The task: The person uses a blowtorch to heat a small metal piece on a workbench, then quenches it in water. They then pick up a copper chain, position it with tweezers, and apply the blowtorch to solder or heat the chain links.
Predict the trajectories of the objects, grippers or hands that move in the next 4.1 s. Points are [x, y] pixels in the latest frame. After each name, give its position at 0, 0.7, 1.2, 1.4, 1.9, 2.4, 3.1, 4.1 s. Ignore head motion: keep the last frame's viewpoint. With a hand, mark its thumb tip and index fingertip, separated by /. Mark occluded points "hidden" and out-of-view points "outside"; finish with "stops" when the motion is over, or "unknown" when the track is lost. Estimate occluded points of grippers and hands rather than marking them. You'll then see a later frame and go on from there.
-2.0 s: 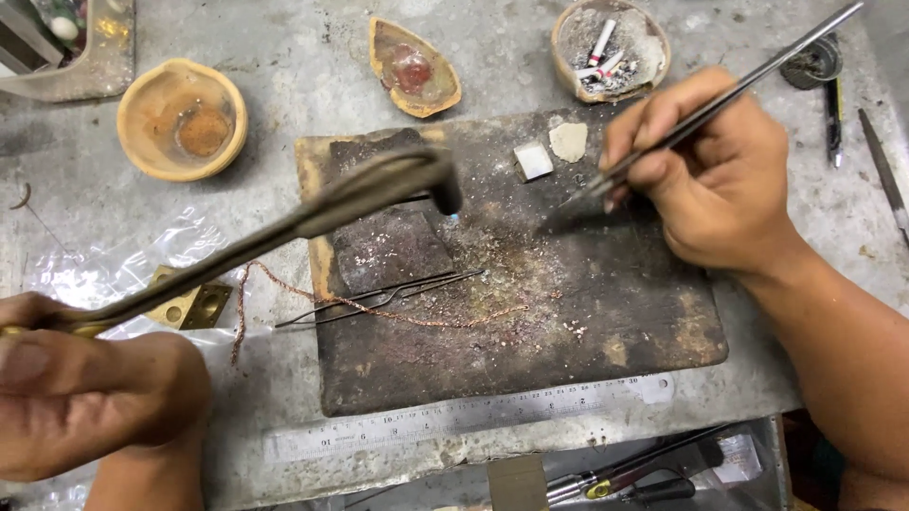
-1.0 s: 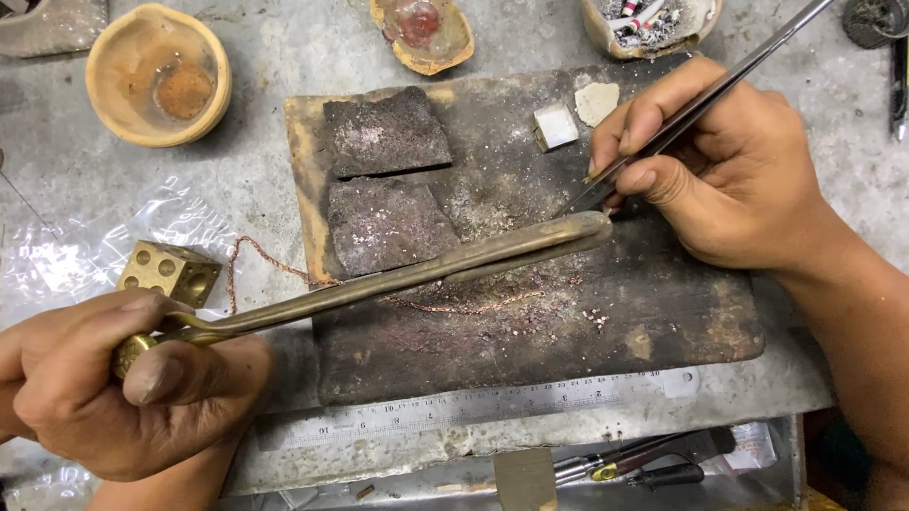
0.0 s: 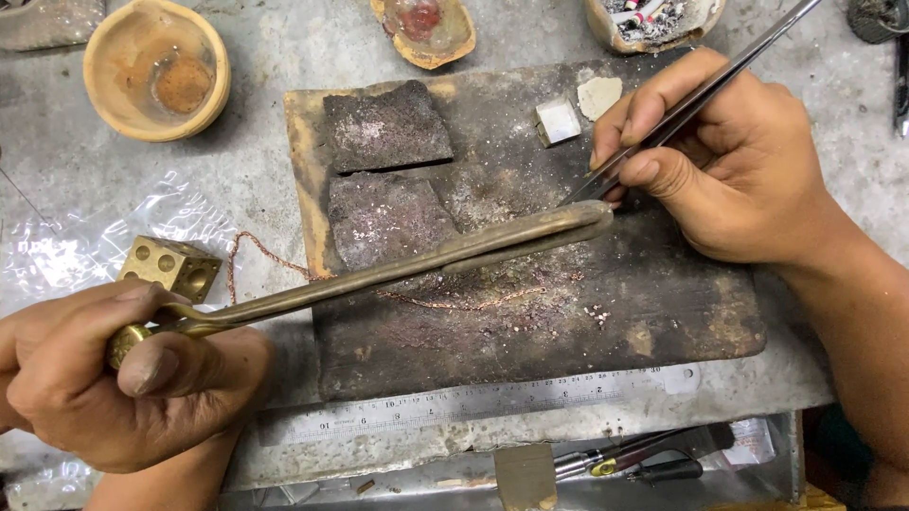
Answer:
brass blowtorch: [369, 278] [366, 278] [368, 285] [373, 300] [380, 296] [376, 297] [372, 309] [346, 277]
large steel tweezers: [692, 104] [678, 104] [661, 114] [655, 121] [650, 123] [647, 128] [652, 132] [645, 119]
left hand: [125, 363]/[130, 294] [121, 349]/[128, 292] [136, 363]/[139, 296] [139, 381]/[126, 318] [158, 371]/[136, 315] [144, 370]/[135, 311] [131, 375]/[120, 330] [113, 362]/[117, 304]
right hand: [622, 164]/[641, 130] [622, 158]/[640, 129] [624, 149]/[633, 123] [627, 152]/[636, 119] [627, 148]/[628, 119] [628, 145]/[630, 120] [646, 151]/[635, 121] [610, 145]/[626, 118]

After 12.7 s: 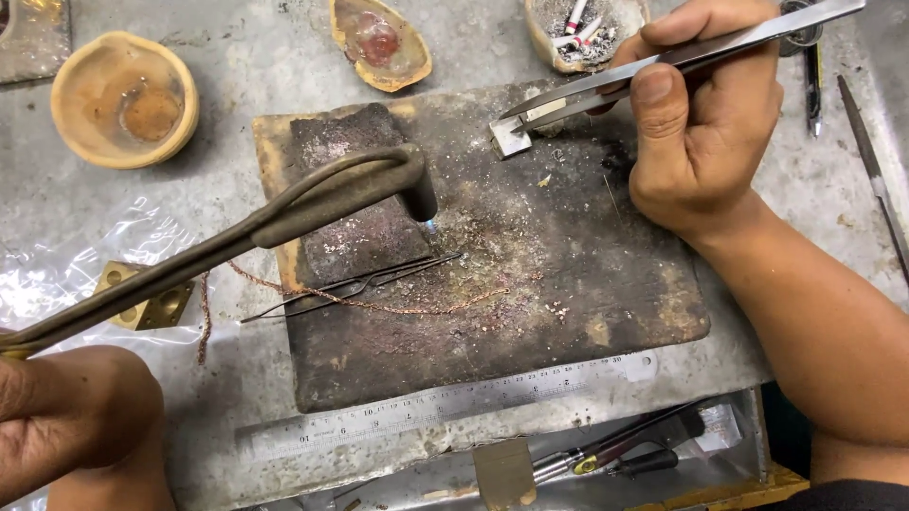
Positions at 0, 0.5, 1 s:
large steel tweezers: [682, 58] [677, 62] [636, 105]
right hand: [657, 65]/[666, 34] [656, 68]/[665, 40] [668, 65]/[655, 65]

